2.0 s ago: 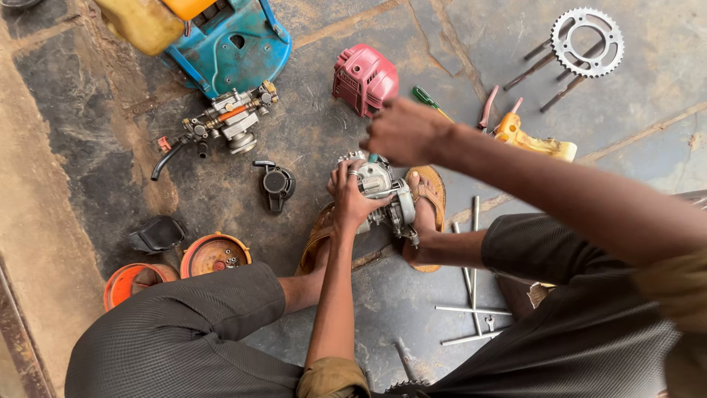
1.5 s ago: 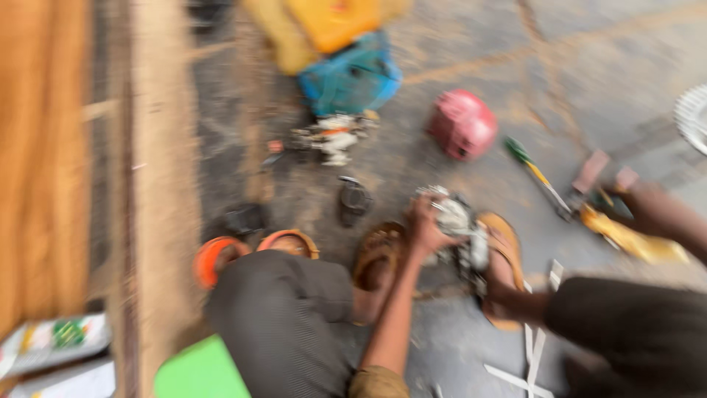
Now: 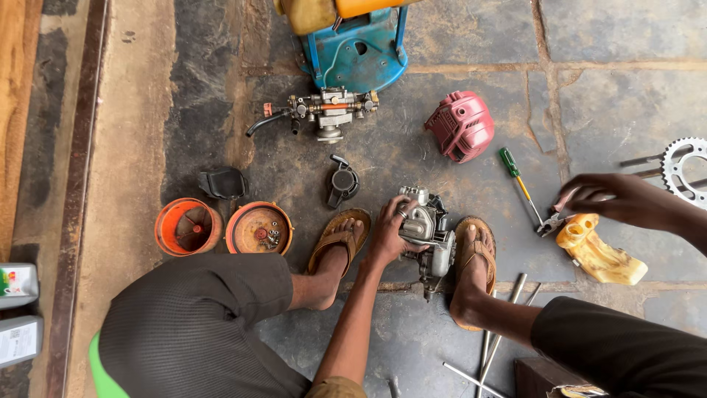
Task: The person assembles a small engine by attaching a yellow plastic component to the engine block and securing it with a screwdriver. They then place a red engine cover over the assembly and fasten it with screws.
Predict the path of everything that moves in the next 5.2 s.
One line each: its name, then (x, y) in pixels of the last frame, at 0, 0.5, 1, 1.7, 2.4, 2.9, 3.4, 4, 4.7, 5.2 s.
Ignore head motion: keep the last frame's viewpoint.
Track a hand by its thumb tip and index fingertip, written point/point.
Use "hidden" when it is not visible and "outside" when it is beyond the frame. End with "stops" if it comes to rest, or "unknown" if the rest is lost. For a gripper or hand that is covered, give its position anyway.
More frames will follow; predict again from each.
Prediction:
small metal engine block: (425, 232) (429, 231) (429, 234) (452, 228) (454, 232) (450, 231) (440, 227) (425, 218) (441, 212) (440, 213)
left hand: (426, 251)/(416, 200) (427, 248)/(419, 203) (422, 245)/(414, 204) (465, 246)/(447, 193) (434, 239)/(418, 208) (423, 229)/(419, 230) (434, 229)/(404, 225) (442, 231)/(395, 227) (459, 217)/(413, 200) (449, 209)/(407, 189)
right hand: (557, 213)/(552, 207) (505, 267)/(488, 249) (508, 261)/(497, 242) (496, 251)/(484, 206) (464, 251)/(451, 208) (474, 249)/(463, 200) (473, 241)/(469, 203) (469, 231)/(453, 200) (540, 202)/(531, 173) (630, 310)/(631, 284)

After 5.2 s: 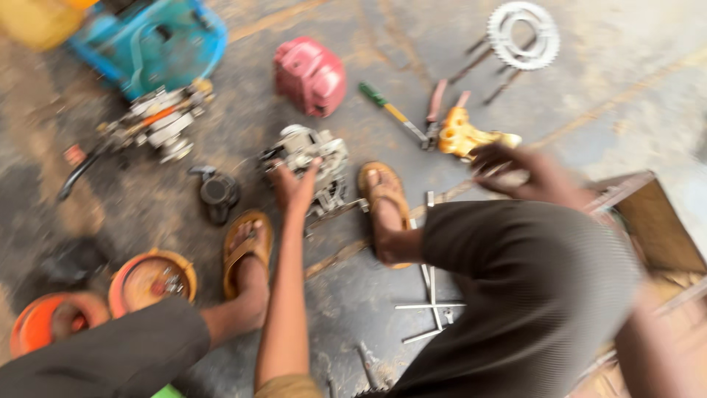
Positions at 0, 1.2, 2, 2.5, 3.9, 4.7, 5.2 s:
yellow plastic fuel tank: (473, 138) (482, 121) (346, 195) (337, 206) (341, 188) (335, 197) (344, 205)
left hand: (319, 160)/(274, 158) (290, 203)/(288, 202) (340, 246)/(300, 201) (307, 223)/(306, 216) (311, 192)/(303, 190) (322, 206)/(305, 194) (333, 215)/(299, 200)
right hand: (478, 185)/(475, 158) (505, 124)/(519, 121) (372, 172)/(368, 147) (364, 171)/(368, 171) (371, 155)/(370, 163) (366, 162)/(367, 170) (376, 171)/(379, 171)

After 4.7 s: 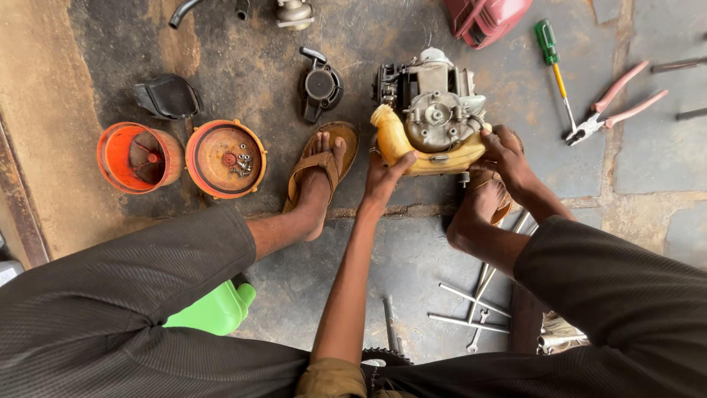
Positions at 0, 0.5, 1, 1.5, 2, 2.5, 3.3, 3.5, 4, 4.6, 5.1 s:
small metal engine block: (431, 105) (434, 113) (426, 117) (424, 111) (416, 106) (416, 103) (421, 90) (417, 104) (402, 110) stops
yellow plastic fuel tank: (431, 156) (434, 168) (430, 166) (432, 164) (430, 162) (424, 149) (454, 150) (424, 155) (408, 165) stops
black recoil starter: (320, 85) (320, 85) (320, 85) (320, 85) (320, 85) (320, 85) (306, 48) (322, 30) (446, 133) (441, 137) (439, 139)
left hand: (414, 159)/(397, 134) (420, 175)/(388, 138) (417, 170)/(393, 136) (420, 178)/(391, 141) (416, 172)/(381, 133) (419, 159)/(390, 135) (416, 157)/(399, 138) (425, 166)/(395, 141) (417, 178)/(379, 144) (424, 180)/(379, 145) (423, 181)/(382, 145)
right hand: (488, 133)/(480, 143) (491, 148)/(489, 150) (487, 147)/(494, 135) (490, 148)/(494, 140) (515, 137)/(510, 123) (341, 95)/(327, 57) (292, 71)/(292, 21) (323, 69)/(301, 12) (432, 166)/(424, 111) (435, 171)/(427, 117) (436, 172)/(428, 118)

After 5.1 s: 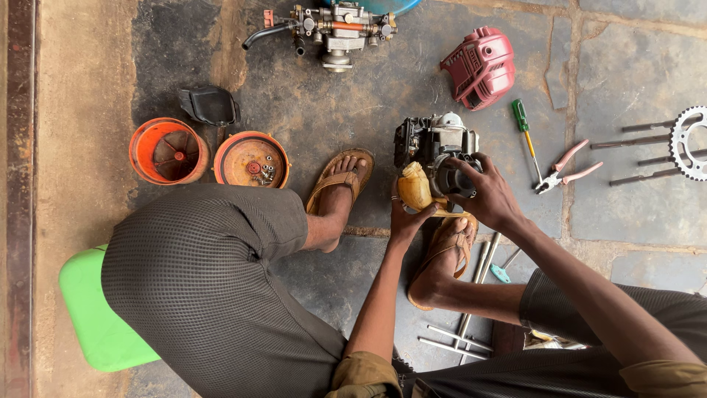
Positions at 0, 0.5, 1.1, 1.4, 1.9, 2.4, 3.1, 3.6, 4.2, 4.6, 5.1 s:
yellow plastic fuel tank: (424, 196) (424, 196) (423, 198) (423, 196) (424, 196) (426, 191) (434, 193) (437, 191) (441, 193) (438, 192) (434, 193)
teal T-handle screwdriver: (502, 271) (502, 271) (502, 271) (502, 271) (502, 271) (502, 271) (502, 271) (502, 271) (534, 259) (597, 198) (520, 172)
left hand: (436, 208)/(399, 176) (437, 210)/(401, 176) (436, 211)/(399, 177) (436, 211)/(399, 176) (439, 207)/(397, 171) (447, 194)/(452, 159) (465, 194)/(455, 155) (468, 190)/(458, 157) (461, 180)/(459, 160) (461, 201)/(464, 157) (459, 200)/(461, 157)
right hand: (451, 201)/(452, 159) (450, 203)/(448, 161) (445, 203)/(444, 162) (447, 202)/(446, 161) (444, 202)/(444, 161) (459, 197)/(465, 138) (522, 193)/(517, 160) (532, 231)/(530, 219) (535, 246)/(533, 237) (587, 220)/(576, 198) (511, 186)/(504, 173)

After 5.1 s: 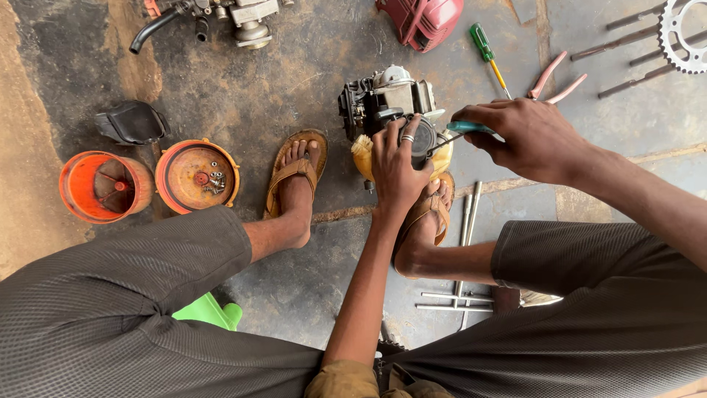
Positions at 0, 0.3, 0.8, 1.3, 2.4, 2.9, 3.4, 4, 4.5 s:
teal T-handle screwdriver: (464, 129) (457, 138) (461, 149) (457, 152) (484, 134) (481, 142) (479, 160) (487, 155) (498, 158)
left hand: (429, 163)/(416, 116) (430, 163)/(418, 115) (430, 163)/(417, 115) (431, 164)/(418, 116) (428, 163)/(416, 116) (427, 163)/(415, 117) (423, 181)/(417, 117) stops
right hand: (471, 139)/(460, 125) (473, 143)/(453, 128) (480, 152)/(459, 140) (476, 157)/(461, 139) (469, 124)/(455, 112) (468, 132)/(451, 120) (464, 147)/(451, 131) (465, 152)/(455, 129) (468, 150)/(459, 135)

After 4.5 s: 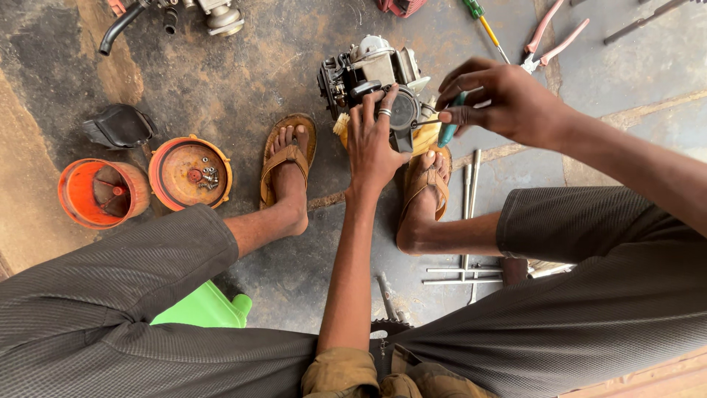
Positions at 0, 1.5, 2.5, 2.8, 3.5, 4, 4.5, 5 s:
teal T-handle screwdriver: (447, 119) (436, 120) (438, 109) (443, 111) (458, 106) (436, 100) (424, 115) (420, 115)
right hand: (441, 116)/(432, 101) (443, 112)/(426, 102) (444, 123)/(435, 94) (440, 111)/(420, 89) (446, 98)/(446, 60) (444, 106)/(432, 86) (458, 108)/(414, 88) (449, 112)/(409, 88)

